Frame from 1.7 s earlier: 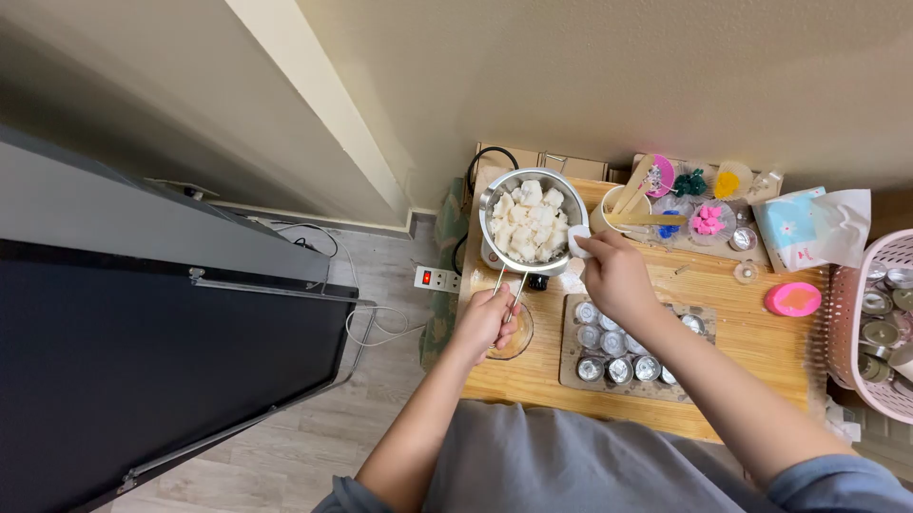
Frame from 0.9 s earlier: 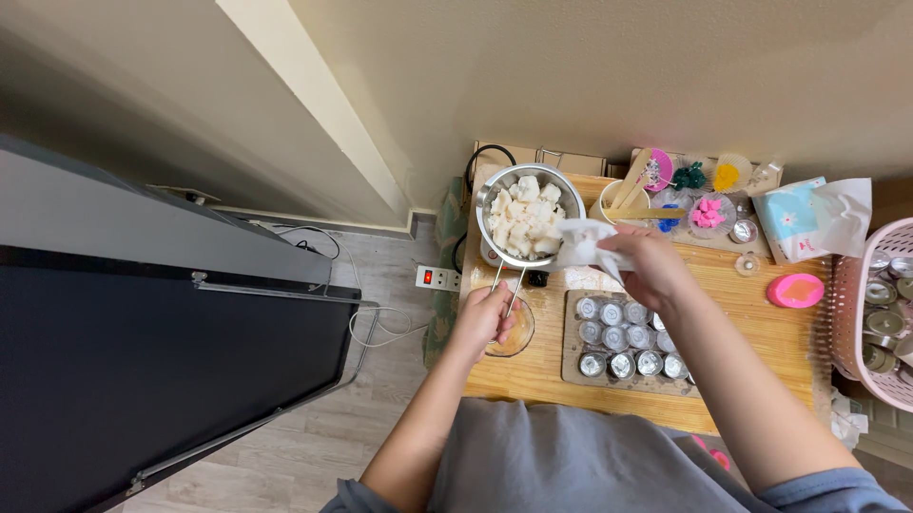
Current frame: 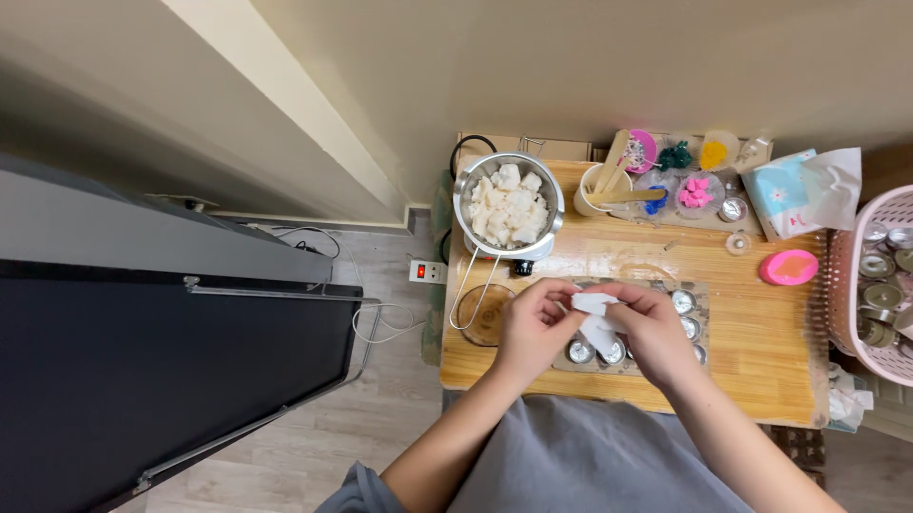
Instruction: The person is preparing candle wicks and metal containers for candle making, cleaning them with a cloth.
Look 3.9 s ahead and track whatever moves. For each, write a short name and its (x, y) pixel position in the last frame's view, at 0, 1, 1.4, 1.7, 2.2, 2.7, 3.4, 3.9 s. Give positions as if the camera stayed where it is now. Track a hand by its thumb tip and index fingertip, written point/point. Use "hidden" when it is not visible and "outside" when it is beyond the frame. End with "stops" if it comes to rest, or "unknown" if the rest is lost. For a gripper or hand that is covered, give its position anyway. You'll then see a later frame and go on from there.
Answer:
white tissue: (595, 316) (557, 249) (598, 276) (626, 316) (658, 335) (681, 327) (691, 327) (685, 311)
clear plastic tealight cup: (575, 295) (575, 295) (575, 295) (575, 295) (575, 295) (575, 295) (622, 306) (660, 311)
left hand: (588, 315)/(579, 294) (521, 334)/(519, 327) (535, 334)/(533, 329) (593, 316)/(591, 304) (630, 326)/(633, 321) (554, 309)/(558, 286) (620, 321)/(627, 286) (678, 319)/(673, 294)
right hand: (596, 309)/(587, 301) (549, 249)/(554, 236) (597, 270)/(607, 268) (624, 301)/(615, 297) (667, 350)/(655, 332) (670, 331)/(661, 322) (693, 326)/(684, 313) (693, 324)/(693, 309)

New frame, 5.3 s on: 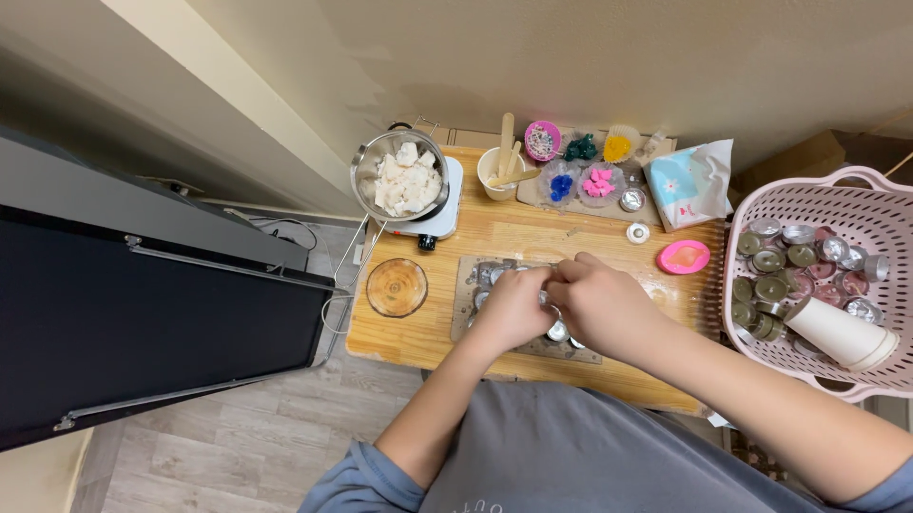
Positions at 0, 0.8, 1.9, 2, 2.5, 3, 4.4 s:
white tissue: hidden (571, 310) (611, 302) (613, 301) (613, 304) (605, 305) (603, 285)
clear plastic tealight cup: (545, 298) (555, 303) hidden hidden (478, 272) stops
clear plastic tealight cup: (507, 277) (507, 277) (507, 277) (507, 277) (507, 277) (510, 275) (538, 294)
left hand: (554, 309)/(558, 291) (560, 296)/(557, 284) (486, 273)/(474, 235) (490, 278)/(478, 238) (487, 281)/(482, 240) (512, 292)/(511, 268) (533, 281)/(552, 282)
right hand: (564, 310)/(559, 302) (566, 299)/(561, 305) (612, 290)/(605, 297) (614, 290)/(606, 298) (614, 290)/(605, 297) (610, 293)/(599, 296) (600, 294)/(589, 273)

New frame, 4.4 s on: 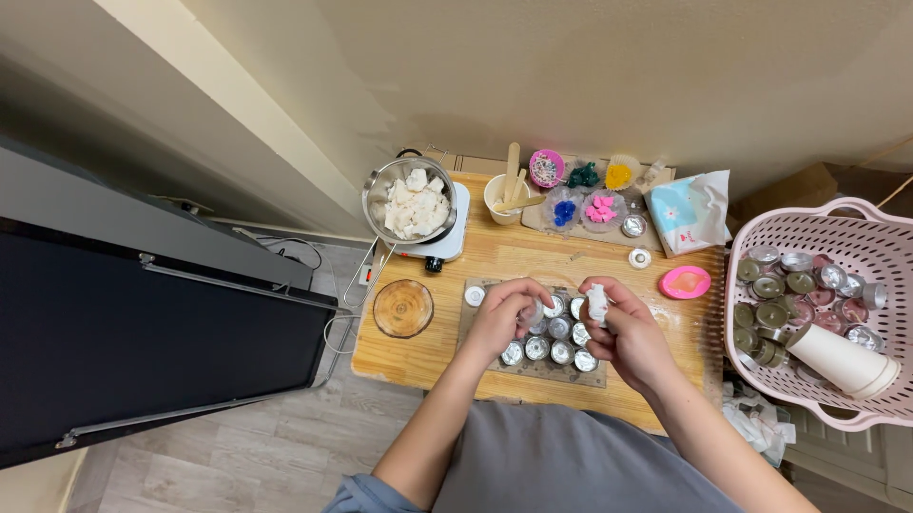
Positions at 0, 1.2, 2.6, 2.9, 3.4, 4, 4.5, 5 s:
white tissue: (596, 304) (619, 295) (547, 294) (548, 319) (535, 299) (536, 300) (600, 305) (555, 311)
clear plastic tealight cup: (531, 312) (540, 317) (541, 304) (545, 316) (535, 303) (536, 305) (540, 308) (549, 319)
left hand: (528, 298)/(547, 299) (568, 347)/(556, 308) (553, 313)/(551, 300) (549, 324)/(548, 305) (542, 307)/(541, 293) (545, 303)/(542, 292) (555, 340)/(545, 297) (561, 327)/(562, 288)
right hand: (594, 312)/(583, 292) (614, 297)/(606, 285) (554, 321)/(542, 300) (551, 325)/(557, 318) (543, 310)/(537, 293) (549, 317)/(539, 294) (597, 305)/(584, 299) (561, 319)/(559, 298)

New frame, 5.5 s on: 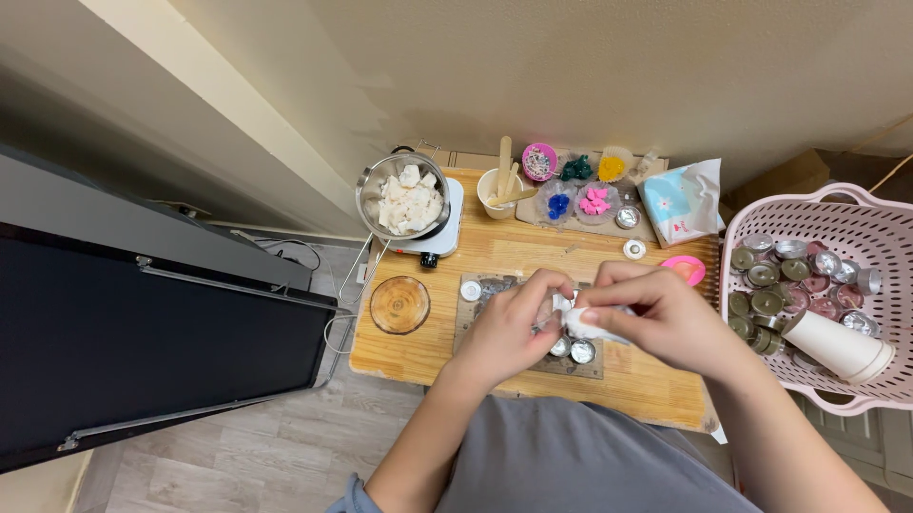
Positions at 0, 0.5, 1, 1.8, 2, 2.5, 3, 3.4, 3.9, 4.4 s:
white tissue: (586, 321) (592, 289) (563, 304) (583, 297) (582, 293) (581, 291) (576, 293) (562, 295) (580, 285) (603, 297)
clear plastic tealight cup: (553, 311) (540, 294) (546, 301) (537, 296) (541, 296) (552, 296) (549, 295) (544, 296) (527, 290) hidden
left hand: (561, 323)/(562, 288) (550, 307)/(550, 282) (557, 299)/(564, 285) (555, 297)/(552, 281) (557, 291)/(555, 275) (544, 290)/(543, 281) (545, 292)/(542, 280) (545, 294)/(539, 285) (525, 291)/(522, 278) (489, 285)/(488, 276)
right hand: (585, 323)/(574, 312) (588, 287)/(585, 276) (576, 300)/(573, 282) (596, 299)/(596, 283) (596, 296)/(596, 277) (596, 291)/(596, 277) (591, 294)/(593, 278) (578, 298)/(579, 283) (589, 291)/(590, 279) (612, 297)/(607, 291)

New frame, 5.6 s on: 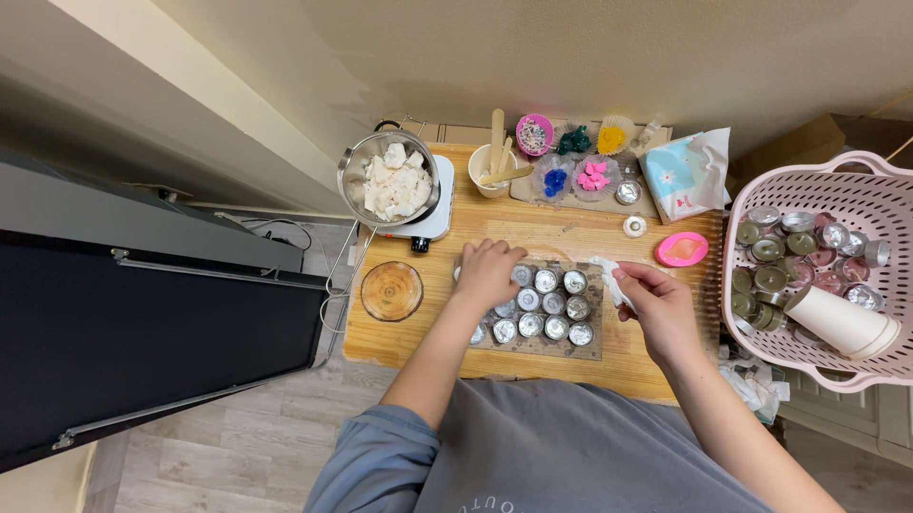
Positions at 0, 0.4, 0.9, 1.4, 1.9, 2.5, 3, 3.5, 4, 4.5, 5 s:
white tissue: (613, 281) (610, 279) (582, 280) (595, 286) (588, 278) (595, 281) (589, 270) (588, 275) (578, 273) (569, 296) (586, 281)
clear plastic tealight cup: (521, 275) (526, 265) (564, 282) (579, 294) (576, 284) (561, 269) (571, 268) (569, 271) (571, 277) (562, 291) (559, 285)
left hand: (506, 276)/(512, 255) (520, 286)/(527, 258) (579, 306)/(568, 264) (591, 320)/(581, 269) (598, 304)/(577, 260) (576, 288)/(568, 247) (588, 291)/(570, 244) (582, 284)/(577, 253) (581, 277)/(578, 255) (544, 266)/(569, 281) (535, 258)/(560, 276)
right hand: (619, 276)/(612, 272) (619, 279)/(616, 261) (609, 280)/(608, 267) (598, 295)/(607, 280) (595, 293)/(585, 288) (610, 277)/(612, 253) (609, 272)/(608, 256) (600, 274)/(610, 258) (589, 279)/(578, 270) (584, 315)/(557, 290) (605, 322)/(556, 276)

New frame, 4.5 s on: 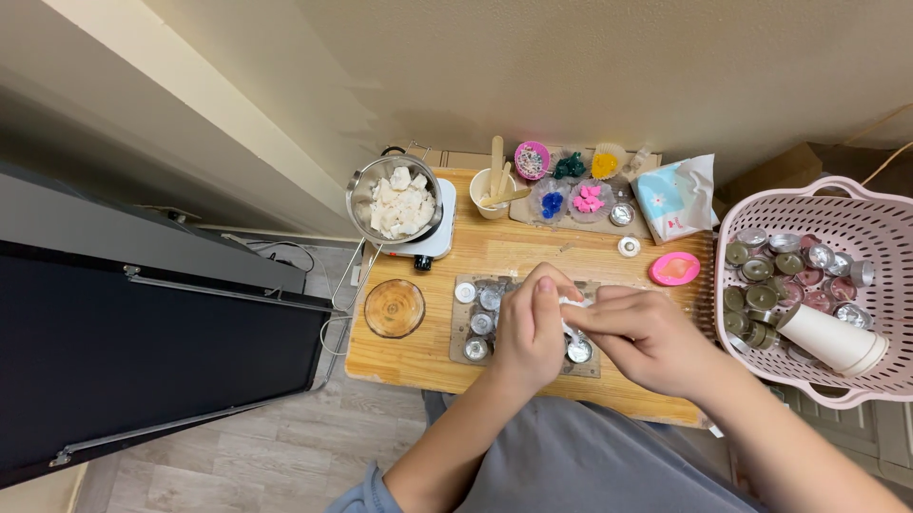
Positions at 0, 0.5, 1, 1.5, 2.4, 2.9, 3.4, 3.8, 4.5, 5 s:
white tissue: (572, 311) (588, 296) (583, 280) (558, 294) (566, 314) (589, 291) (615, 287) (605, 299) (624, 300) (614, 356)
clear plastic tealight cup: (565, 305) (562, 300) (557, 293) (551, 297) (556, 299) (543, 288) (558, 303) (570, 317) (578, 321) (580, 336)
left hand: (548, 281)/(572, 296) (539, 275)/(563, 292) (540, 266)/(559, 290) (540, 264)/(562, 295) (538, 275)/(548, 285) (531, 280)/(546, 274) (549, 292)/(547, 272) (571, 300)/(569, 301) (577, 292)/(588, 293) (595, 331)/(582, 314)
right hand: (586, 330)/(560, 305) (606, 336)/(559, 291) (581, 308)/(577, 286) (600, 307)/(561, 282) (562, 309)/(552, 318) (590, 294)/(591, 308) (620, 285)/(601, 285) (624, 289)/(616, 272) (642, 293)/(630, 283) (653, 333)/(639, 322)

